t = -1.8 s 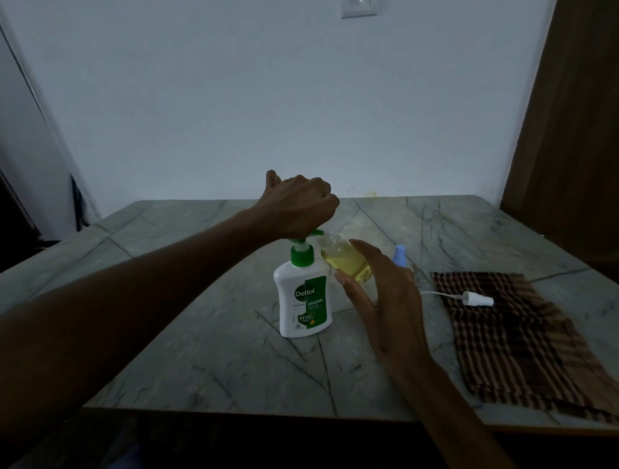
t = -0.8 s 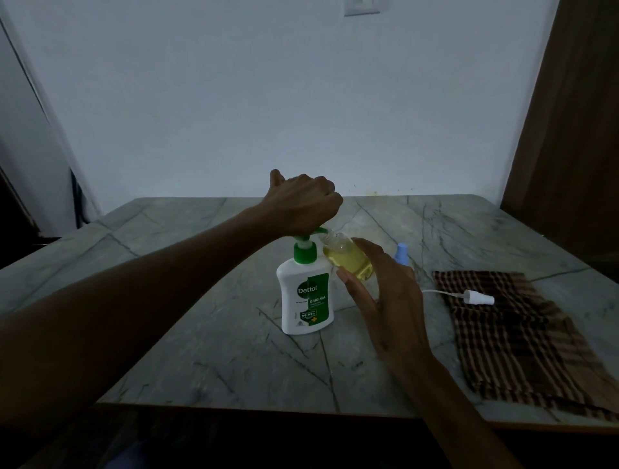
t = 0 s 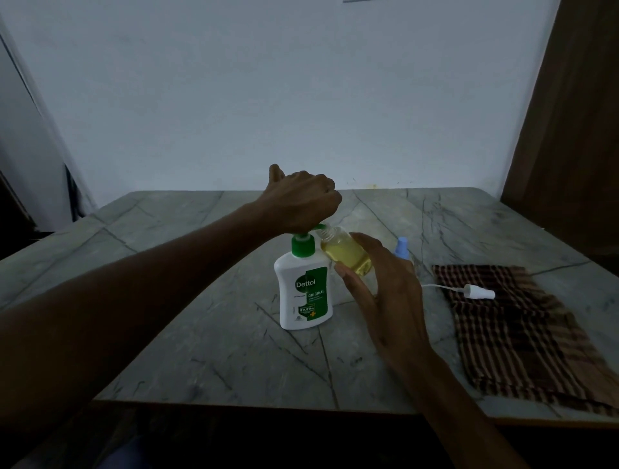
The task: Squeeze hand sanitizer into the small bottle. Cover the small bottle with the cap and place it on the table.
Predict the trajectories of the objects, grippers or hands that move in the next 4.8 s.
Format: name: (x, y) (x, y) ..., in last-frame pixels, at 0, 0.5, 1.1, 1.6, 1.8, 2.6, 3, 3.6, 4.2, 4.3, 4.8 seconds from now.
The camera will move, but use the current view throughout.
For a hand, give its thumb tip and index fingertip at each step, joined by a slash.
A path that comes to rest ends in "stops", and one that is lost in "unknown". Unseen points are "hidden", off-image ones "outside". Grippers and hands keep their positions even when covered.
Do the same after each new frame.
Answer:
white and green Dettol pump bottle: (304, 287) (304, 287) (305, 287) (304, 287) (304, 287) (306, 288) (308, 287) (308, 287) (274, 276) (274, 276) (269, 277)
small clear plastic bottle: (344, 250) (345, 250) (346, 250) (359, 250) (360, 251) (358, 282) (364, 307) stops
white spray cap with tube: (478, 292) (478, 292) (478, 292) (478, 292) (478, 292) (478, 292) (478, 292) (478, 292) (475, 291) (476, 293) (487, 230)
left hand: (325, 186)/(315, 201) (327, 184)/(317, 199) (324, 186)/(316, 200) (321, 179)/(319, 189) (320, 176)/(315, 187) (318, 171)/(316, 184) (295, 186)/(317, 184) (308, 319)/(307, 288) (273, 307)/(274, 281) (273, 308)/(273, 280) (304, 294)/(300, 279)
right hand: (341, 266)/(354, 239) (342, 264)/(355, 238) (343, 263)/(355, 236) (350, 260)/(364, 247) (348, 262)/(364, 249) (351, 292)/(361, 280) (355, 317)/(371, 308) (398, 327)/(406, 298) (464, 290)/(463, 284) (468, 287)/(466, 286) (470, 243)/(465, 223)

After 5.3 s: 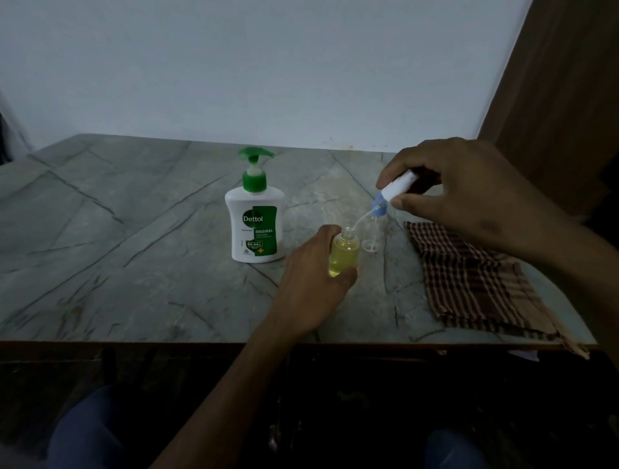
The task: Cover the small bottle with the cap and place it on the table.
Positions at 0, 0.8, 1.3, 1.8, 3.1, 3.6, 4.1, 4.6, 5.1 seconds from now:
small clear plastic bottle: (344, 254) (343, 256) (343, 256) (343, 257) (343, 258) (344, 259) (340, 240) (342, 220) (344, 220)
white spray cap with tube: (398, 187) (350, 222) (349, 215) (348, 224) (348, 227) (349, 227) (344, 212) (344, 192) (348, 191)
left hand: (357, 264)/(348, 237) (351, 262)/(347, 245) (350, 261)/(342, 233) (350, 263)/(346, 241) (353, 264)/(349, 247) (353, 265)/(347, 250) (345, 249)/(335, 237) (351, 227)/(338, 210) (357, 243)/(339, 201)
right hand: (397, 201)/(384, 187) (354, 234)/(338, 228) (317, 226)/(358, 221) (351, 238)/(337, 222) (351, 235)/(342, 233) (346, 238)/(346, 233) (472, 304)/(469, 275) (490, 328)/(491, 310) (370, 215)/(393, 196)

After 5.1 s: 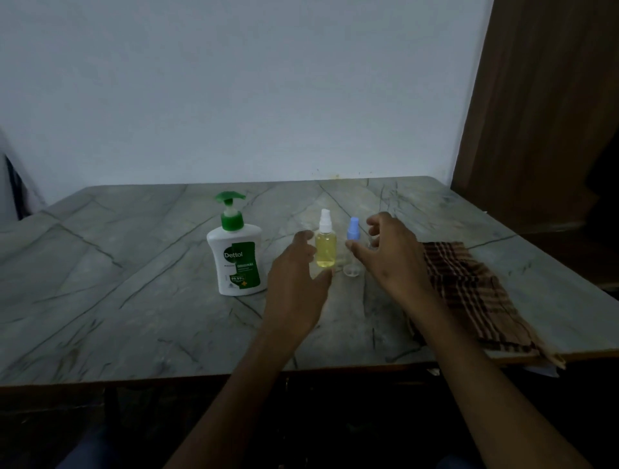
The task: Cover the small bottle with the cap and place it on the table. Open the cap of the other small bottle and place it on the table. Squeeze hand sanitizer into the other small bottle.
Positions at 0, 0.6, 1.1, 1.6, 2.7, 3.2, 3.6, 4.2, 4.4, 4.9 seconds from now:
small clear plastic bottle: (352, 259) (317, 335) (301, 340) (304, 363) (293, 346) (297, 344) (302, 299) (285, 256) (279, 230) (276, 220)
blue spray cap with tube: (354, 229) (326, 305) (322, 317) (316, 324) (456, 277) (438, 294) (445, 293) stops
left hand: (333, 269)/(313, 231) (324, 340)/(310, 298) (302, 358)/(294, 324) (313, 386)/(315, 344) (291, 370)/(297, 349) (299, 363)/(299, 343) (297, 314)/(300, 292) (216, 145)/(226, 154) (243, 166)/(250, 176) (247, 181)/(247, 186)
right hand: (346, 242)/(367, 222) (304, 317)/(314, 313) (280, 308)/(342, 342) (312, 345)/(296, 337) (445, 274)/(442, 266) (435, 278)/(430, 262) (287, 319)/(283, 292) (272, 262)/(279, 246) (266, 234)/(275, 220) (260, 227)/(272, 204)

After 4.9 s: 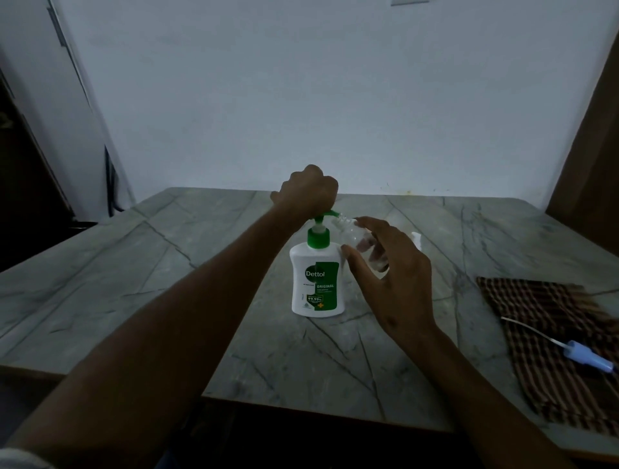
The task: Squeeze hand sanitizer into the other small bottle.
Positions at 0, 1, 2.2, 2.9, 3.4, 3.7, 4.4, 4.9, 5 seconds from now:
left hand: (329, 195)/(327, 199) (327, 191)/(324, 193) (321, 197)/(320, 201) (322, 206)/(317, 211) (325, 201)/(322, 209) (325, 206)/(323, 213) (324, 202)/(321, 208) (329, 203)/(323, 207) (332, 199)/(327, 206)
right hand: (346, 247)/(360, 223) (356, 249)/(369, 222) (365, 252)/(378, 226) (365, 253)/(378, 225) (364, 251)/(376, 227) (366, 252)/(381, 227) stops

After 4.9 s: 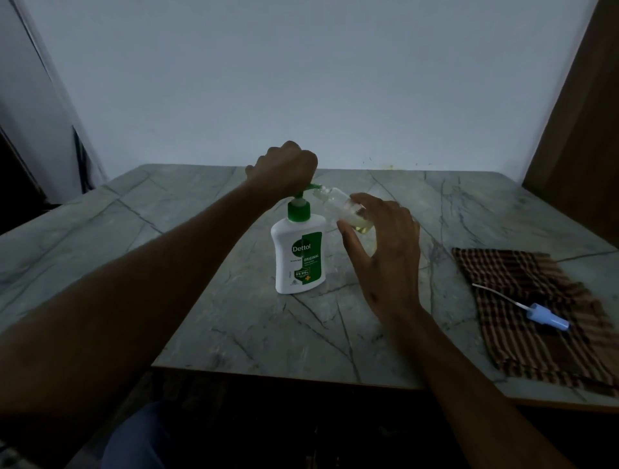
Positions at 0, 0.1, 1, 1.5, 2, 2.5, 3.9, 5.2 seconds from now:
left hand: (307, 175)/(301, 180) (310, 171)/(305, 179) (312, 176)/(304, 186) (307, 181)/(303, 187) (304, 180)/(302, 184) (305, 179)/(301, 183) (311, 184)/(303, 188) (308, 190)/(305, 195)

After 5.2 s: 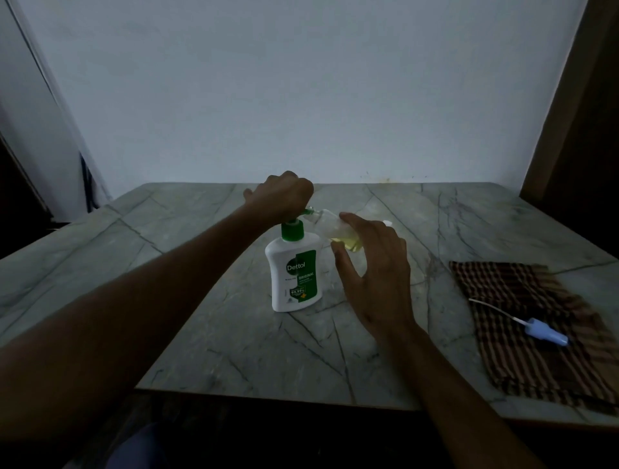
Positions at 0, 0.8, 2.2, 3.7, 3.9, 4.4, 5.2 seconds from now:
left hand: (303, 206)/(300, 211) (301, 187)/(299, 198) (302, 199)/(298, 209) (302, 201)/(302, 207) (301, 199)/(299, 205) (307, 195)/(302, 204) (301, 204)/(299, 207)

